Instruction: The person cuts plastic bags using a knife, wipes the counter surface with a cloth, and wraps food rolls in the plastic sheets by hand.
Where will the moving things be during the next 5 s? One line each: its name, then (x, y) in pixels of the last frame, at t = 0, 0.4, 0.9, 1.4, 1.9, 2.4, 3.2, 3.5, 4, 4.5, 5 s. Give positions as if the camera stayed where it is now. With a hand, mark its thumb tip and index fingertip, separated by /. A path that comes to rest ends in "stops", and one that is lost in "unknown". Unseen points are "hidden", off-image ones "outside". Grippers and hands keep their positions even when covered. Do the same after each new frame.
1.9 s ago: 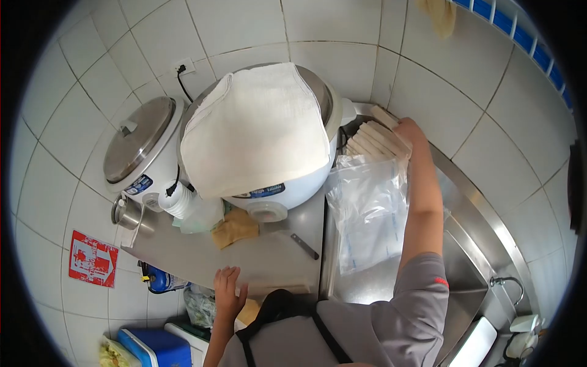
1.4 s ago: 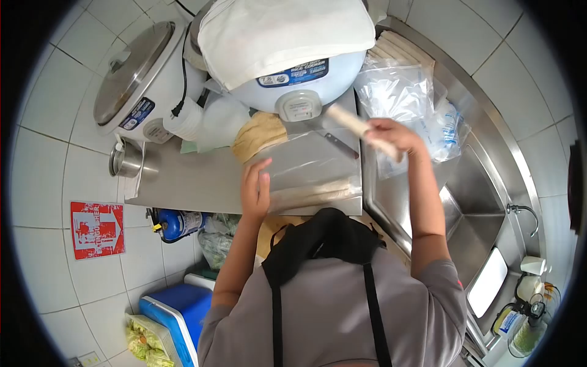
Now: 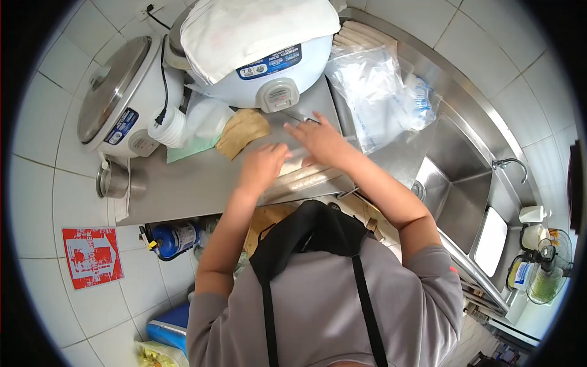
pale food roll: (298, 164) (295, 165) (292, 165) (289, 166) (281, 163) (305, 168) (295, 182) (293, 152) (287, 146) (281, 155) (213, 186)
clear plastic sheet with food rolls: (301, 174) (323, 172) (315, 162) (288, 153) (280, 152) (312, 175) (295, 183) (293, 159) (288, 154) (283, 160) (214, 192)
left hand: (287, 155)/(282, 153) (298, 188)/(293, 185) (280, 137)/(280, 132) (274, 124)/(268, 122) (264, 120)/(260, 121) (293, 182)/(289, 180) (288, 194)/(290, 169) (277, 153)/(274, 151) (269, 147)/(273, 142) (266, 162)/(270, 155) (196, 226)/(193, 219)
right hand: (307, 158)/(285, 125) (306, 187)/(292, 165) (279, 165)/(276, 153) (285, 166)/(281, 155) (279, 162)/(276, 154) (313, 179)/(300, 141) (311, 186)/(295, 168) (297, 148)/(299, 144) (306, 144)/(300, 136) (290, 175)/(280, 147) (216, 206)/(204, 185)

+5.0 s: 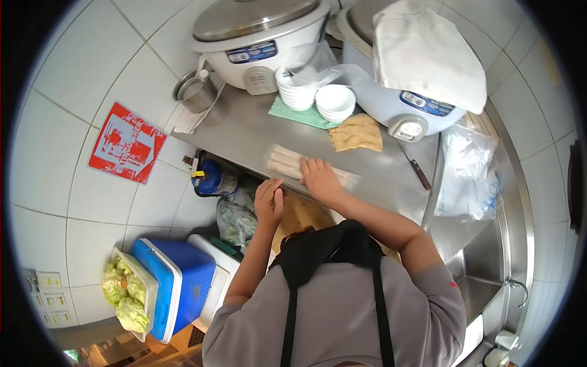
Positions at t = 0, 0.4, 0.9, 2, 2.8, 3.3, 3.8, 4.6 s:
pale food roll: (307, 162) (249, 117) (237, 100) (252, 102) (252, 102) (252, 102) hidden hidden
clear plastic sheet with food rolls: (309, 169) (247, 120) (236, 103) (244, 106) stops
clear plastic sheet: (463, 172) (463, 172) (463, 172) (381, 160) (409, 158) (391, 168) (400, 174) (417, 163)
left hand: (278, 189)/(281, 181) (240, 217)/(240, 209) (232, 223)/(231, 216) (367, 140)/(382, 138) (410, 164)/(408, 136) (370, 147)/(364, 150) (399, 183)/(401, 169) (411, 186)/(413, 166)
right hand: (302, 182)/(304, 158) (246, 131)/(248, 112) (234, 112)/(235, 97) (440, 164)/(445, 144) (436, 184)/(429, 177) (431, 182)/(427, 181) (384, 195)/(393, 180) (497, 198)/(503, 195)

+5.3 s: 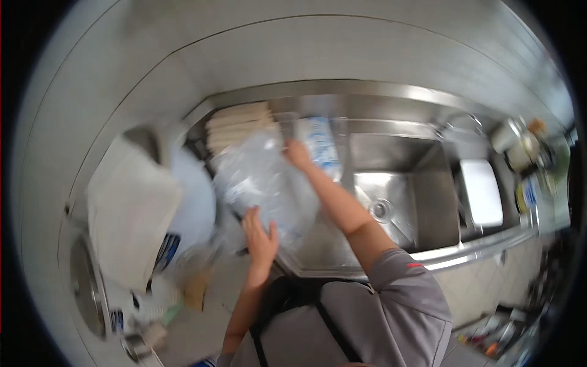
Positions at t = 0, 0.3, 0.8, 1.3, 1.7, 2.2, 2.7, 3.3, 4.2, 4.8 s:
pile of clear plastic bags: (261, 188) (261, 184) (270, 190) (275, 191) stops
left hand: (272, 222)/(256, 208) (263, 176)/(246, 169) (273, 164)/(261, 160) (281, 217)/(276, 205) (293, 253)/(293, 238) (286, 259)/(286, 259) (338, 251)/(323, 261) (386, 270)/(368, 272) (390, 276)/(373, 278) (393, 277)/(383, 280)
right hand: (283, 152)/(285, 145) (282, 195)/(282, 188) (284, 197)/(286, 185) (341, 121)/(333, 127) (320, 119)/(312, 117) (277, 114)/(273, 116) (380, 193)/(375, 193) (416, 259)/(408, 262) outside (447, 253)/(439, 251)

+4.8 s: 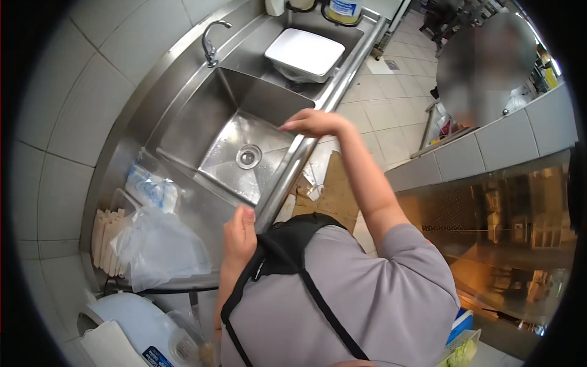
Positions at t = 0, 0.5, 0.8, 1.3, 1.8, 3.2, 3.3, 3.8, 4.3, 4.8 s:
left hand: (249, 209)/(250, 219) (244, 214)/(246, 225) (251, 215)/(251, 225) (253, 217)/(252, 227) (256, 217)/(256, 229) (301, 350)/outside outside (336, 366)/outside outside outside
right hand: (287, 128)/(285, 134) (306, 217)/(294, 225) (302, 223)/(293, 232) (296, 226)/(289, 234) (297, 226)/(293, 235) (288, 236)/(289, 243) (286, 237)/(287, 245) (291, 236)/(292, 244) (292, 239)/(291, 246) (329, 149)/(315, 151)

